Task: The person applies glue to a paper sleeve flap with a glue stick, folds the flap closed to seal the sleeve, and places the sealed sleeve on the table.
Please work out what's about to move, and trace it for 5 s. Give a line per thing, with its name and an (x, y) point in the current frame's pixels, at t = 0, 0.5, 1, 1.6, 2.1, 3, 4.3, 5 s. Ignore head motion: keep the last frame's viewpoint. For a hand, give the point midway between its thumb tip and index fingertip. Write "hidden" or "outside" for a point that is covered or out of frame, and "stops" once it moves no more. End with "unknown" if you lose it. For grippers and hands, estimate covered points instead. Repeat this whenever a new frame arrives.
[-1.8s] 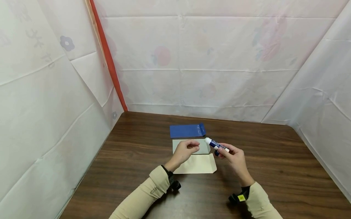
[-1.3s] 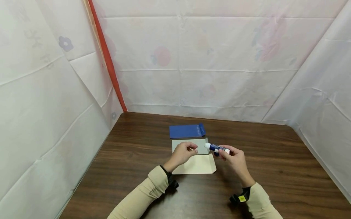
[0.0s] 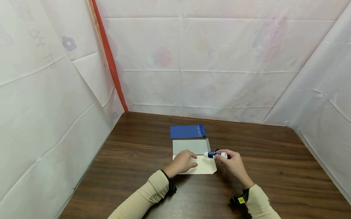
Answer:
blue and white glue stick: (216, 155) (215, 156) (215, 155) (214, 156) (214, 159) (215, 155) (217, 169) (214, 155)
right hand: (212, 155) (211, 156) (209, 156) (207, 156) (207, 160) (208, 157) (211, 170) (207, 157)

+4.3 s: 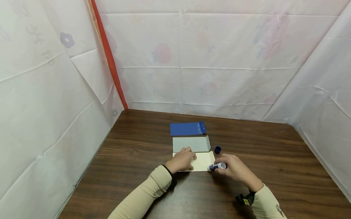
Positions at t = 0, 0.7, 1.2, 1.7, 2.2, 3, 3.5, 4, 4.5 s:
blue and white glue stick: (217, 167) (214, 153) (215, 163) (217, 167) (217, 164) (217, 158) (218, 155) (222, 151) (224, 150)
right hand: (211, 168) (207, 155) (208, 164) (210, 168) (212, 165) (211, 158) (214, 155) (218, 151) (221, 149)

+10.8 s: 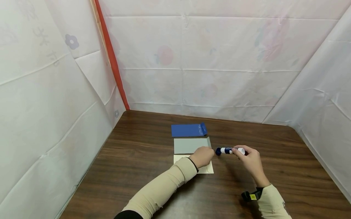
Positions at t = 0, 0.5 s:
left hand: (205, 158) (205, 169)

